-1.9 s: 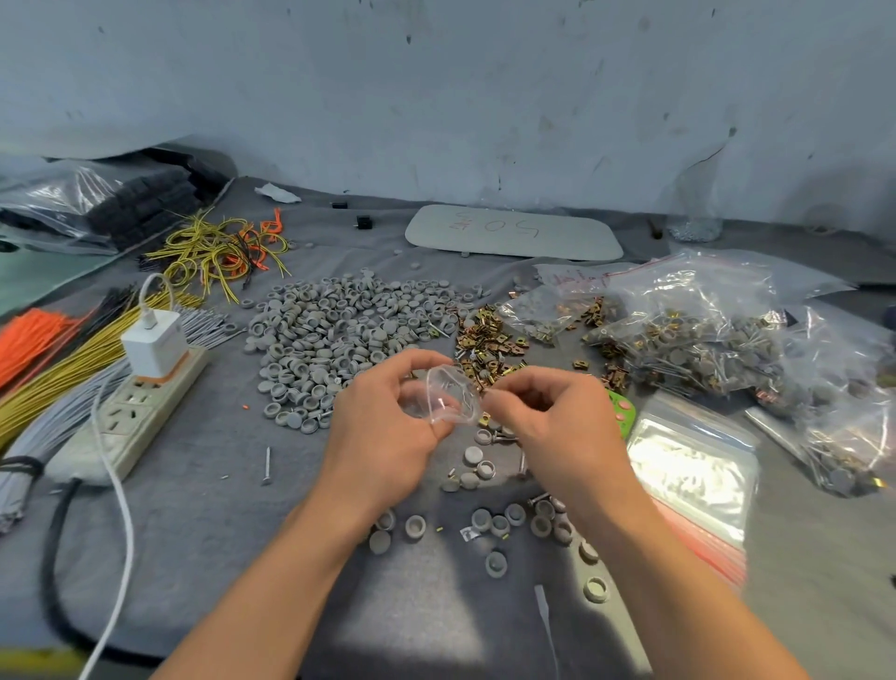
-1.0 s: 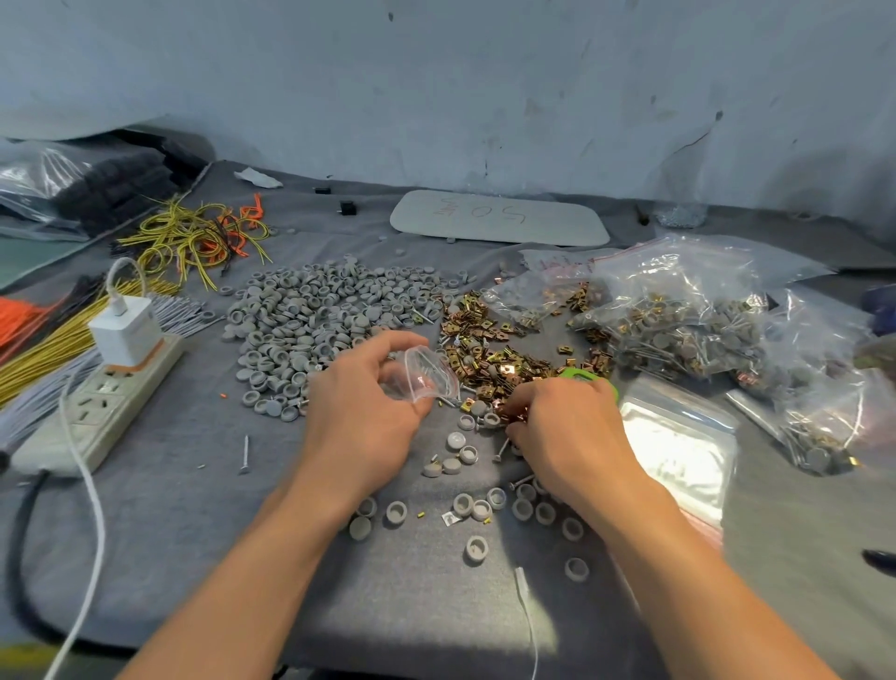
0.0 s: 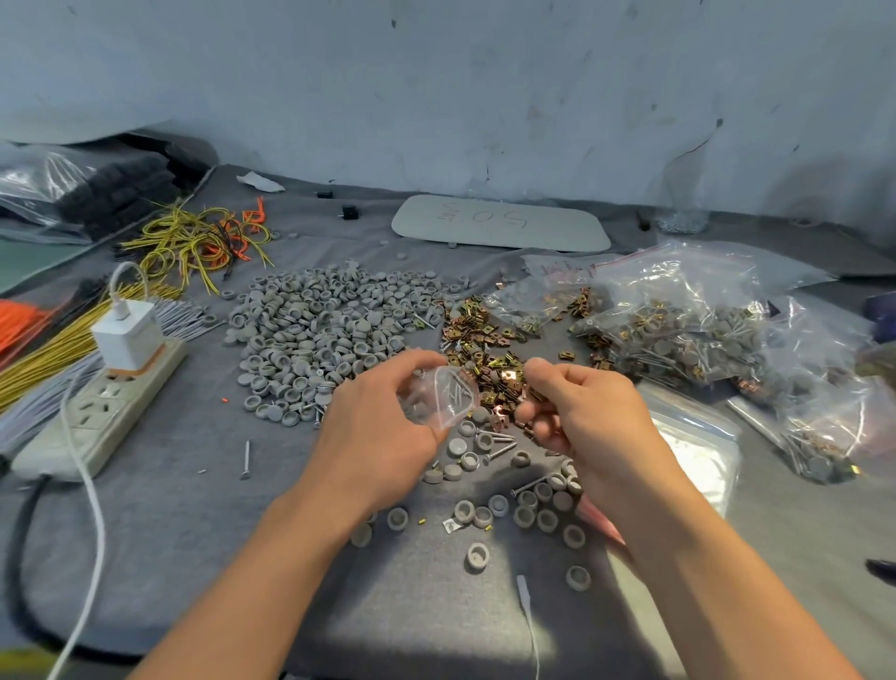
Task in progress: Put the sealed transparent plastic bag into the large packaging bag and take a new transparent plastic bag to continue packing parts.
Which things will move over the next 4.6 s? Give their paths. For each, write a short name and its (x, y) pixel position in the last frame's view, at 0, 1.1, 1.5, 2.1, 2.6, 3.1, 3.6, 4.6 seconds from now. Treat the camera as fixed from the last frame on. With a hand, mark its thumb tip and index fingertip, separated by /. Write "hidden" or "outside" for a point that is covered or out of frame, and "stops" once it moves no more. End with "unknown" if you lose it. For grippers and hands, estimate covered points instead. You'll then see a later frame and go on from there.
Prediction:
small clear zip bag: (442, 398) (417, 378) (417, 405) (415, 403) (411, 407) (412, 415) (409, 412) (399, 396)
left hand: (449, 420)/(454, 357) (432, 367)/(446, 344) (405, 362)/(406, 348) (391, 349)/(392, 347) (396, 357)/(390, 351) (414, 368)/(412, 363) (414, 362)/(411, 366) (355, 315)/(379, 341)
right hand: (524, 362)/(519, 387) (476, 393)/(459, 344) (439, 384)/(450, 367) (456, 358)/(457, 370) (450, 360)/(455, 366) (426, 369)/(429, 372) (440, 364)/(443, 374) (418, 392)/(419, 359)

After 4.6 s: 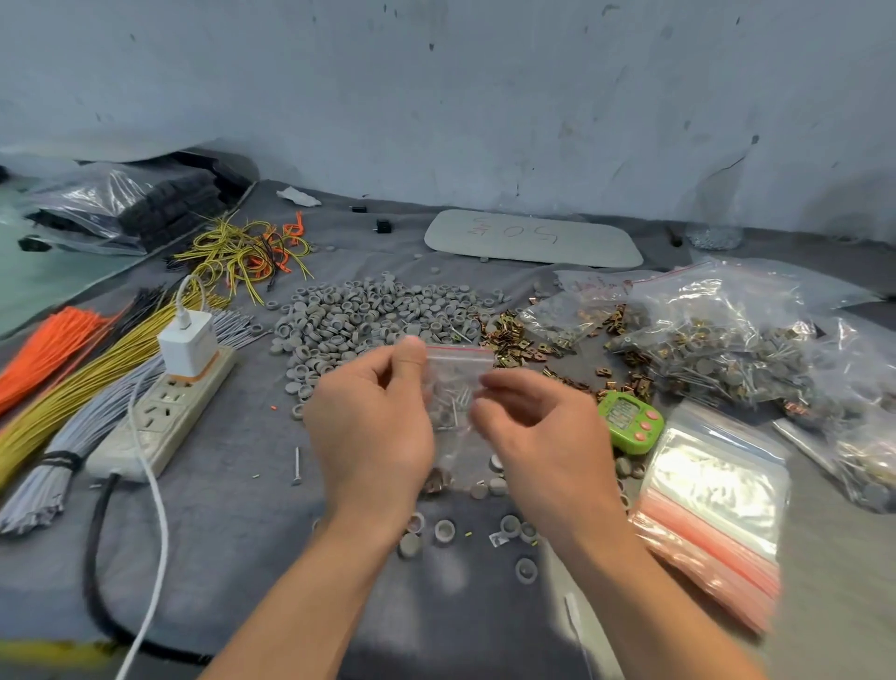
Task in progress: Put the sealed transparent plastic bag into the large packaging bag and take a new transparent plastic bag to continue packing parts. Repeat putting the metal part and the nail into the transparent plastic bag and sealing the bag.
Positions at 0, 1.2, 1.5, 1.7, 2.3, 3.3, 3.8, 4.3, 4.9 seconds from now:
small clear zip bag: (452, 409) (591, 384) (657, 372) (729, 329) hidden hidden hidden hidden hidden
small clear zip bag: hidden hidden hidden hidden (721, 391) (722, 463) (718, 455) (637, 339) (428, 326)
left hand: (413, 331)/(434, 355) (558, 391)/(566, 389) (635, 393)/(645, 379) (718, 398)/(672, 334) (754, 557)/(746, 514) (733, 475)/(723, 453) (677, 434)/(655, 397) (567, 316)/(543, 297) (371, 333)/(372, 315)
right hand: (468, 406)/(470, 374) (596, 419)/(594, 411) (663, 416)/(668, 402) (747, 387)/(797, 366) (775, 387)/(750, 403) (762, 431)/(734, 423) (762, 395)/(753, 403) (676, 516)/(739, 411) (706, 399)/(829, 319)

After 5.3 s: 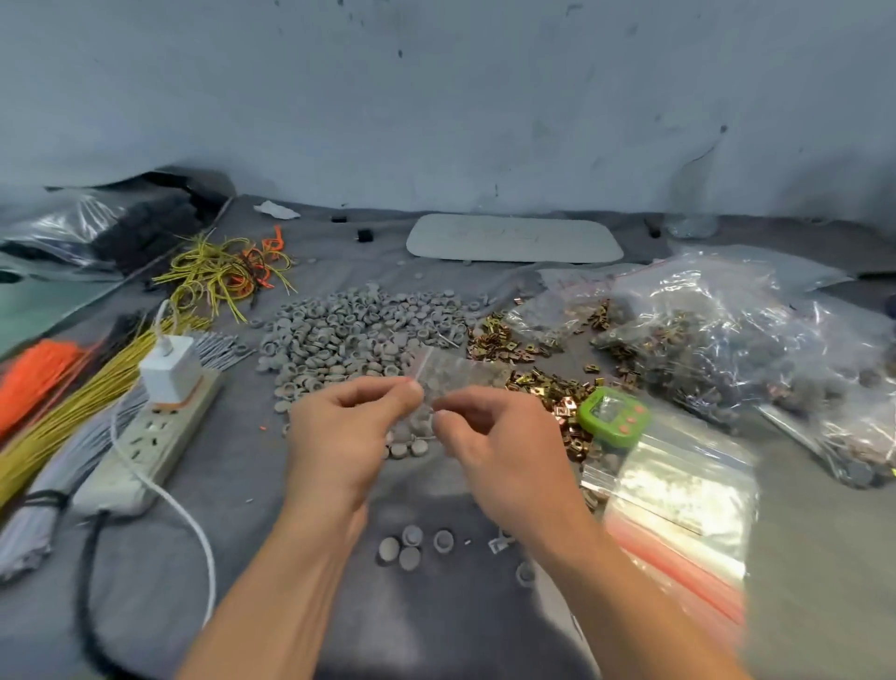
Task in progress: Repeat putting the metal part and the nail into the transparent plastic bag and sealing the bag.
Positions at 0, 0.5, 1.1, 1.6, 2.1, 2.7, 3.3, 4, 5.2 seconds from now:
small clear zip bag: (451, 384) (438, 399) (456, 435) (455, 442) (452, 400) (428, 372) (443, 368) (463, 384) (367, 427)
left hand: (420, 386)/(416, 383) (435, 409)/(435, 412) (479, 452)/(471, 454) (426, 413)/(429, 431) (441, 412)/(444, 396) (489, 419)/(510, 385) (524, 433)/(536, 376) (462, 464)/(514, 349) (373, 454)/(358, 378)
right hand: (434, 413)/(421, 408) (444, 400)/(429, 414) (482, 416)/(486, 452) (489, 405)/(501, 448) (478, 419)/(490, 425) (482, 447)/(451, 434) (504, 388)/(469, 386) (503, 378)/(454, 372) (423, 424)/(414, 427)

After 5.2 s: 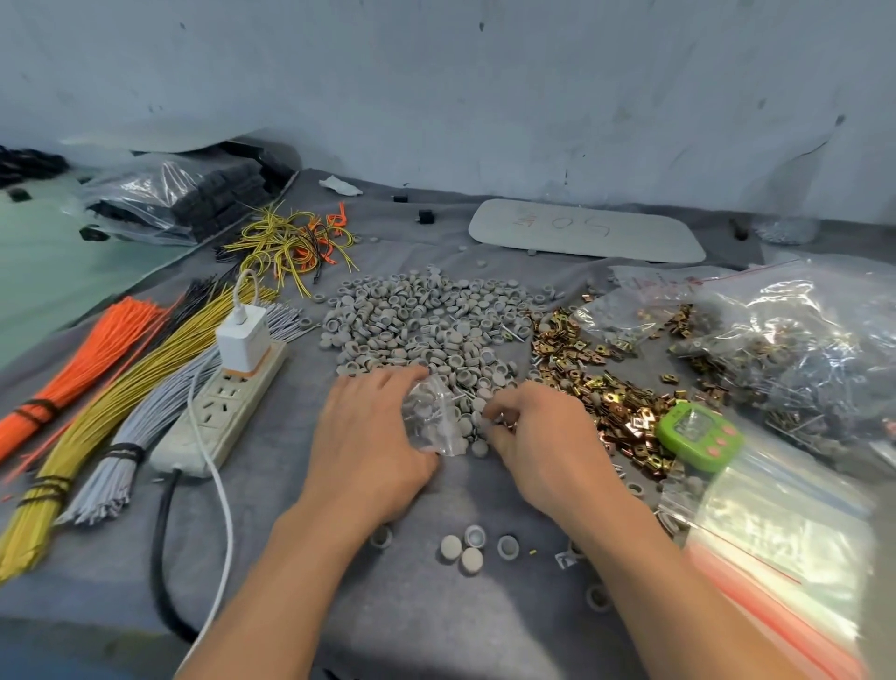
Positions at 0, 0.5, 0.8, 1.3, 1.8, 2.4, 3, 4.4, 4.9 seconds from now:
small clear zip bag: (433, 416) (466, 417) (474, 402) (414, 366) (475, 399) (415, 364) (454, 398) (464, 406) (419, 358)
left hand: (437, 445)/(427, 364) (472, 445)/(470, 366) (492, 427)/(484, 374) (460, 365)/(436, 321) (494, 428)/(487, 371) (433, 383)/(415, 335) (474, 414)/(463, 376) (466, 439)/(476, 361) (434, 388)/(419, 322)
right hand: (490, 420)/(480, 421) (479, 401)/(475, 396) (490, 389)/(493, 369) (547, 358)/(550, 351) (487, 377)/(481, 361) (527, 437)/(514, 427) (548, 390)/(542, 402) (481, 395)/(477, 391) (505, 406)/(481, 401)

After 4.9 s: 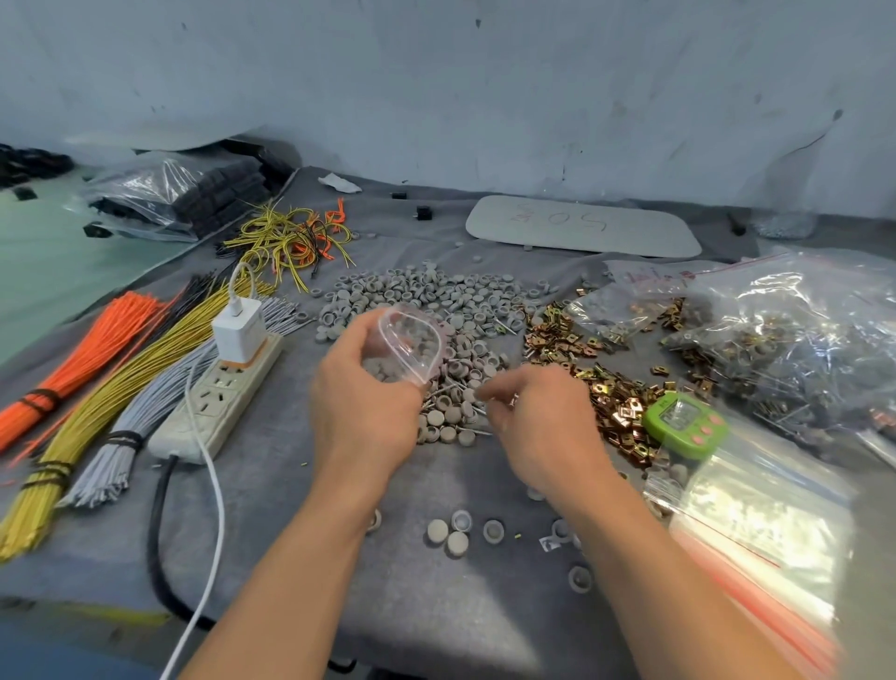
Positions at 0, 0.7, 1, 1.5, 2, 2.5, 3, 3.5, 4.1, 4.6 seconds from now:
small clear zip bag: (407, 348) (450, 393) (445, 379) (402, 349) (454, 398) (414, 353) (455, 386) (461, 387) (430, 387) (464, 411)
left hand: (423, 377)/(407, 312) (444, 416)/(459, 353) (450, 406)/(442, 329) (414, 377)/(376, 300) (468, 415)/(470, 322) (448, 370)/(385, 288) (462, 418)/(444, 319) (482, 410)/(484, 368) (429, 403)/(437, 359) (479, 427)/(489, 393)
right hand: (494, 396)/(471, 391) (467, 386)/(455, 364) (479, 372)/(466, 353) (468, 441)/(455, 428) (449, 389)/(438, 371) (496, 392)/(496, 399) (531, 371)/(510, 361) (499, 364)/(480, 355) (514, 434)/(503, 427) (468, 411)/(456, 406)

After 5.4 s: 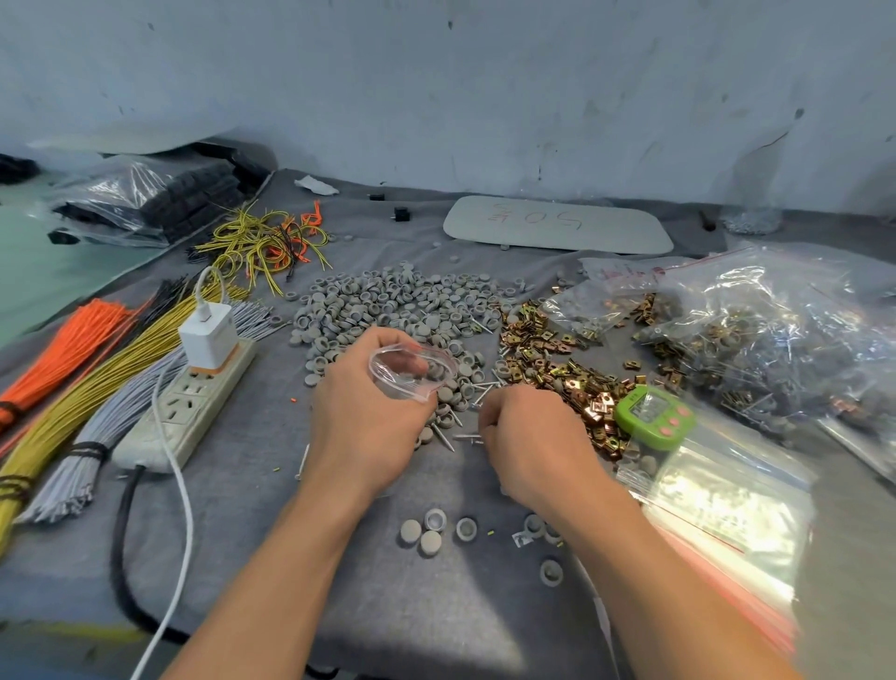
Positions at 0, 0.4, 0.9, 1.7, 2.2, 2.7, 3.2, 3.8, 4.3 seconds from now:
small clear zip bag: (407, 373) (433, 387) (433, 382) (428, 382) (406, 371) (420, 381) (430, 384) (363, 359) (382, 365)
left hand: (433, 391)/(419, 354) (453, 403)/(440, 367) (457, 402)/(442, 365) (446, 398)/(432, 360) (425, 383)/(409, 351) (444, 393)/(423, 359) (460, 408)/(441, 365) (406, 362)/(375, 327) (419, 373)/(388, 335)
right hand: (508, 442)/(485, 439) (493, 353)/(484, 347) (482, 357)/(469, 342) (506, 398)/(487, 398) (499, 461)/(472, 462) (490, 420)/(484, 427) (477, 357)/(471, 346) (434, 461)/(427, 436) (487, 452)/(468, 450)

